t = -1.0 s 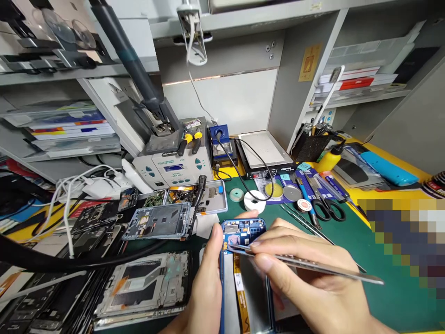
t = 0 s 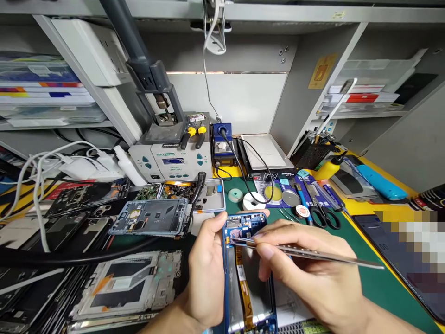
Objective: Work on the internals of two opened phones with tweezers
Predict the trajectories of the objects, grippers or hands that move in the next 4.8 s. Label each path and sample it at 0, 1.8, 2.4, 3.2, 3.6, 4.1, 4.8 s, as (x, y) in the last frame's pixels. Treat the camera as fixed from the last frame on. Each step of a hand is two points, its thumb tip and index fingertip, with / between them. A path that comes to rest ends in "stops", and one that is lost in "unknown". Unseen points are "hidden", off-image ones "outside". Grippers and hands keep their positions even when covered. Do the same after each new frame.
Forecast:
left hand: (229, 210)/(263, 210) (228, 211)/(250, 202) (230, 215)/(253, 203) (227, 213)/(261, 210) stops
right hand: (260, 244)/(255, 251) (265, 244)/(257, 249) (260, 252)/(253, 251) (257, 252)/(254, 256) (261, 252)/(257, 253) (259, 249)/(255, 251) (257, 254)/(253, 253)

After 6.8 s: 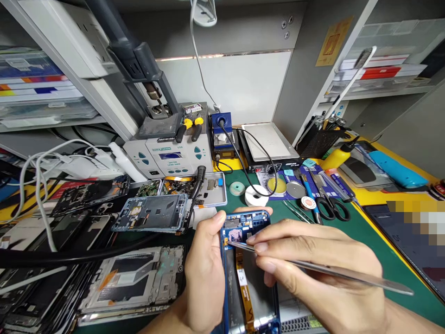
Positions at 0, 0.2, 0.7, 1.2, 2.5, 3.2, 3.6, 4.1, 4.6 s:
long metal tweezers: (318, 267) (318, 266) (320, 264) (323, 273) stops
left hand: (227, 210)/(254, 205) (228, 208)/(258, 201) (226, 207)/(258, 200) (224, 210)/(265, 199) (224, 212)/(247, 203) (225, 212)/(247, 205) (229, 210)/(256, 201) (227, 210)/(262, 204) (228, 210)/(261, 205)

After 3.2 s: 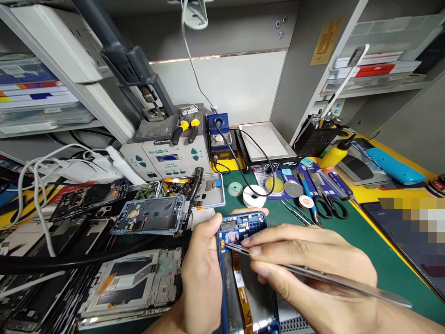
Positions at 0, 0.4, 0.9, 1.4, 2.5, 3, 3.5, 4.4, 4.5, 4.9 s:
long metal tweezers: (317, 275) (318, 278) (318, 278) (317, 276) (318, 274) (317, 274) (317, 269) (317, 270) (317, 268) (312, 264)
left hand: (221, 214)/(243, 205) (225, 211)/(252, 202) (223, 212)/(258, 205) (223, 212)/(257, 206) (223, 212)/(254, 213) (224, 211)/(255, 212) (225, 211)/(255, 211) (226, 209)/(256, 209) (228, 209)/(258, 211) (231, 214)/(251, 212)

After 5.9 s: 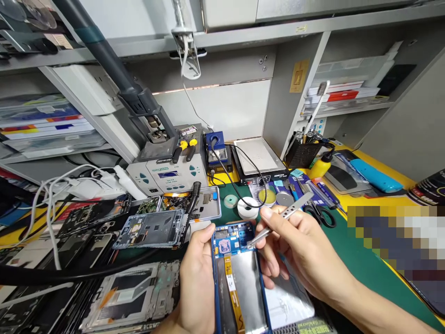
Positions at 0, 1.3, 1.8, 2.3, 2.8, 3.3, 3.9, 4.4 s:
long metal tweezers: (282, 218) (289, 248) (284, 268) (281, 267) (290, 274) (285, 276) (284, 282) (286, 280)
left hand: (226, 224)/(249, 228) (220, 226)/(244, 226) stops
right hand: (262, 208)/(259, 245) (246, 259)/(240, 254) (240, 267)/(227, 268) (240, 263)/(224, 263) (243, 268)/(230, 275) (240, 263)/(231, 267) stops

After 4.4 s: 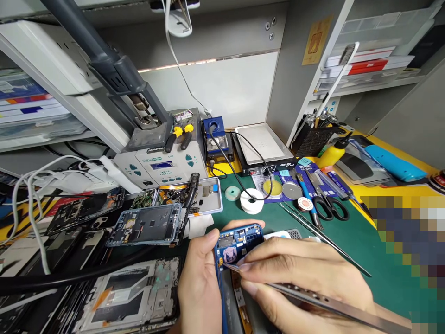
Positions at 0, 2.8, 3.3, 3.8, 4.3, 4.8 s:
long metal tweezers: (311, 298) (318, 287) (317, 286) (307, 274) (310, 275) (314, 283)
right hand: (250, 273)/(237, 280) (256, 272)/(243, 289) (253, 270)/(239, 283) (253, 267)/(240, 282) (249, 267)/(238, 286) (251, 271)/(237, 288)

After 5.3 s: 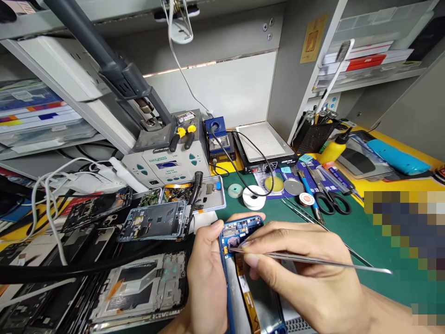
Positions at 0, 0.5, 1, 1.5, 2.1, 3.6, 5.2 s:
long metal tweezers: (309, 260) (310, 259) (309, 260) (313, 270) (312, 275) (313, 272) (309, 265)
right hand: (253, 253)/(240, 265) (255, 256)/(242, 266) (255, 255)/(241, 265) (254, 258)/(241, 268) (253, 258)/(240, 272) (254, 260)/(242, 277) (264, 258)/(255, 259)

